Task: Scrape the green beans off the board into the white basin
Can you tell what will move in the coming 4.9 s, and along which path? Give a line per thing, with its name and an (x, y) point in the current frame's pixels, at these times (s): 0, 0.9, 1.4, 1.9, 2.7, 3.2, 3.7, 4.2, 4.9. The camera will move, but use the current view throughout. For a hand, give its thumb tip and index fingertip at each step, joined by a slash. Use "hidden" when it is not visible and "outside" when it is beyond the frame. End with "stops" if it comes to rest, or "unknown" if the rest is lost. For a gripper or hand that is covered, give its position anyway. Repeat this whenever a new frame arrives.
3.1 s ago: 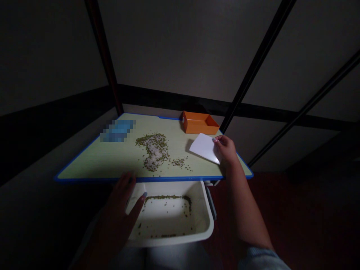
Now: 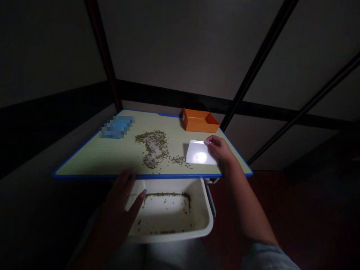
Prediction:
white plastic scraper: (201, 152) (199, 152) (199, 152) (199, 154) (202, 154) (200, 154) (199, 155) (198, 155) (209, 155)
right hand: (204, 143)/(207, 143) (202, 143)/(205, 143) (202, 142)/(205, 143) (201, 143)/(204, 144) (203, 145)/(206, 145) (202, 144)/(204, 145) (201, 144)/(203, 145) (201, 146)/(203, 146) (220, 145)/(222, 152)

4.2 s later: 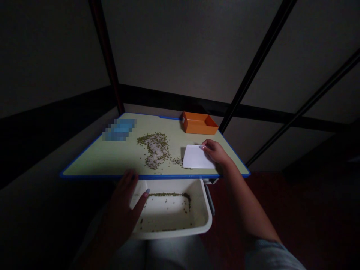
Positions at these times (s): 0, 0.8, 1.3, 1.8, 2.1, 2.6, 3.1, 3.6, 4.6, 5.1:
white plastic scraper: (198, 157) (208, 156) (206, 157) (205, 159) (202, 161) (201, 162) (200, 160) (200, 160) (197, 159) (194, 158)
left hand: (144, 191)/(137, 175) (143, 191)/(138, 174) (136, 194)/(137, 176) (132, 193)/(135, 174) (136, 194)/(137, 175) (138, 192)/(137, 175) (137, 192)/(137, 175) (137, 193)/(138, 176) (140, 192)/(138, 177) (143, 191)/(138, 178)
right hand: (200, 148)/(202, 148) (219, 147)/(220, 153) (211, 152)/(212, 146) (209, 155)/(209, 149) (205, 157)/(206, 150) (205, 157)/(205, 151) (204, 156)/(205, 150) (204, 156)/(205, 150) (201, 155)/(203, 149) (198, 155)/(199, 148)

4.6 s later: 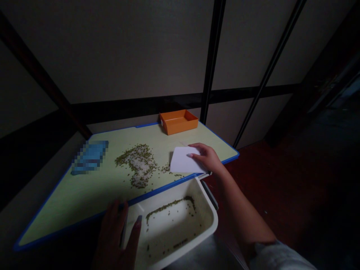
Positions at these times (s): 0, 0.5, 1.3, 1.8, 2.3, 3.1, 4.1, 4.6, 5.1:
white plastic scraper: (186, 160) (183, 160) (180, 165) (178, 169) (189, 149) (187, 153) (186, 155) (189, 150) (189, 151)
right hand: (189, 155)/(188, 148) (186, 156)/(184, 148) (181, 159)/(177, 151) (179, 163)/(175, 154) (194, 145)/(199, 145) (192, 147)/(198, 144) (192, 148)/(196, 149) (203, 141)/(203, 147) (194, 146)/(197, 140)

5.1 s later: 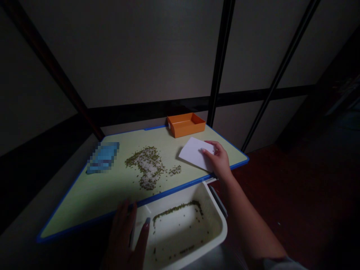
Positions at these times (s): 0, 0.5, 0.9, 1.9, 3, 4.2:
white plastic scraper: (197, 154) (194, 157) (195, 157) (195, 157) (200, 152) (185, 157)
right hand: (202, 149)/(205, 143) (198, 153)/(200, 146) (199, 152)/(201, 146) (199, 153)/(201, 147) (206, 149)/(208, 144) (199, 165)/(185, 158)

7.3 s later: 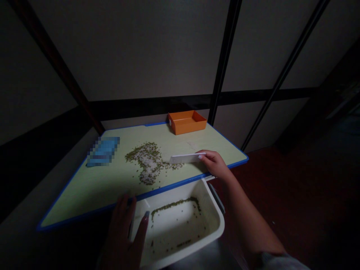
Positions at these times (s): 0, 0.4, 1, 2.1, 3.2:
white plastic scraper: (187, 158) (197, 151) (200, 149) stops
right hand: (196, 156)/(194, 161) (208, 145)/(208, 151) (208, 140)/(209, 141) (205, 141)/(207, 143) (208, 140)/(210, 143)

